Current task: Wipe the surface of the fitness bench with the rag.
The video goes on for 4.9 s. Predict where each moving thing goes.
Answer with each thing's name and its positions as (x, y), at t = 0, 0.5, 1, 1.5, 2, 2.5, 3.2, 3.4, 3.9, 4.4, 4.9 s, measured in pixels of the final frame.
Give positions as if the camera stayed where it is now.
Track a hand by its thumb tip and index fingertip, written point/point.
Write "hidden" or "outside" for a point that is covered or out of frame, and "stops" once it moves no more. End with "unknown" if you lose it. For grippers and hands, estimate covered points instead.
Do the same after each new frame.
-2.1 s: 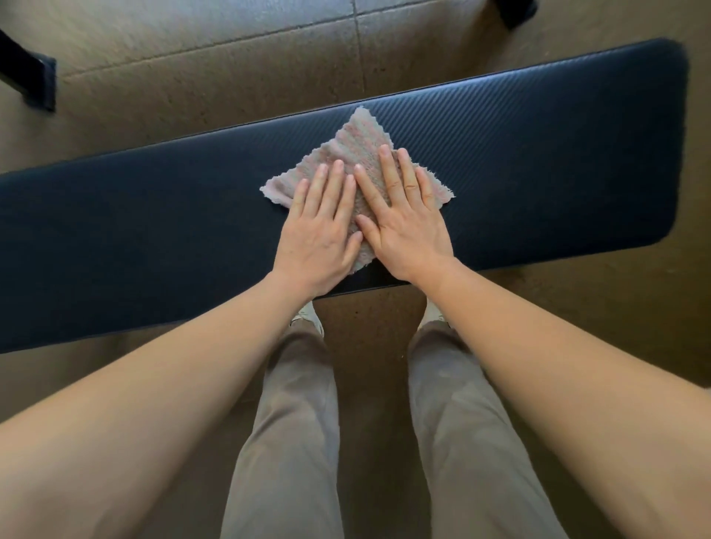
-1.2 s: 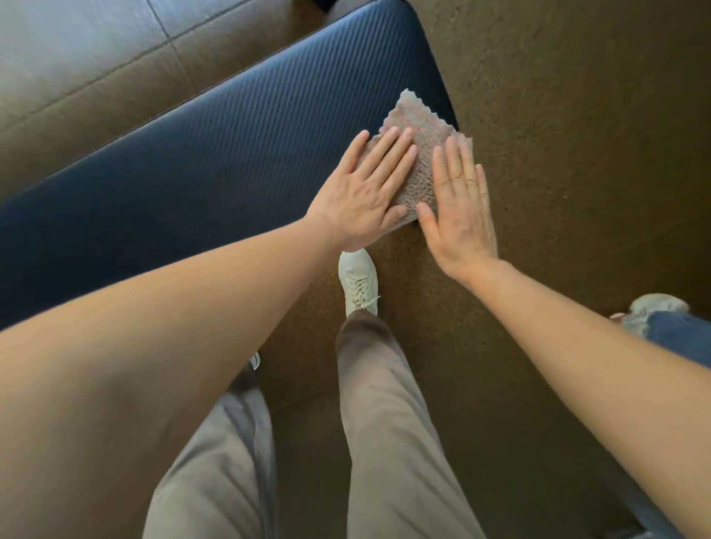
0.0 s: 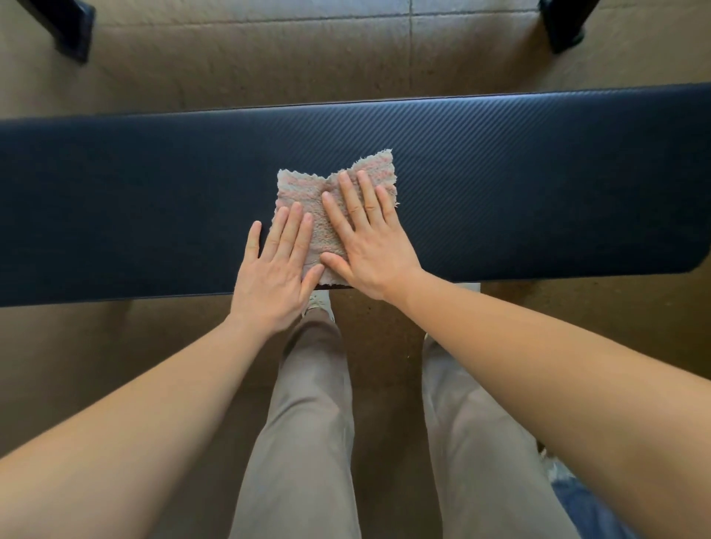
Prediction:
pinkish-beige rag: (332, 217) (215, 188) (348, 149) (526, 164) (450, 143) (244, 155) (21, 180) (45, 193) (235, 225) (323, 248) (189, 249)
left hand: (318, 263)/(302, 215) (205, 229)/(182, 178) (329, 165)/(325, 111) (516, 187)/(526, 125) (436, 164)/(443, 105) (231, 175)/(218, 115) (29, 208)/outside (63, 227)/(16, 181) (233, 254)/(216, 202) (300, 287)/(302, 235) (176, 291)/(167, 240)
right hand: (323, 248)/(333, 190) (209, 219)/(210, 161) (338, 172)/(361, 107) (513, 203)/(559, 144) (437, 169)/(468, 120) (243, 179)/(262, 123) (32, 208)/(38, 154) (56, 227)/(62, 175) (240, 263)/(257, 212) (312, 288)/(343, 245) (186, 286)/(200, 231)

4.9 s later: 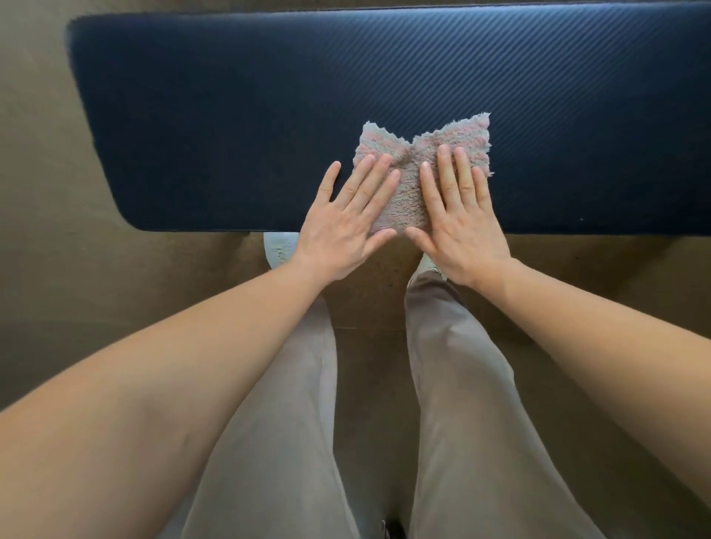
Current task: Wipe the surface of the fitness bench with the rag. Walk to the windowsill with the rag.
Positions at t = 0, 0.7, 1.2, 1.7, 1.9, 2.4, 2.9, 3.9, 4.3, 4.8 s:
pinkish-beige rag: (417, 180) (150, 186) (153, 64) (329, 106) (317, 160) (173, 190) (102, 72) outside hidden hidden
left hand: (395, 226)/(390, 170) (160, 229)/(117, 187) (151, 77)/(105, 17) (317, 133)/(297, 70) (302, 188)/(286, 128) (176, 228)/(142, 183) (104, 89)/(64, 43) outside unknown
right hand: (407, 222)/(432, 160) (158, 220)/(148, 165) (168, 88)/(165, 21) (327, 143)/(354, 81) (316, 194)/(343, 138) (181, 230)/(180, 174) (93, 95)/(90, 29) outside unknown

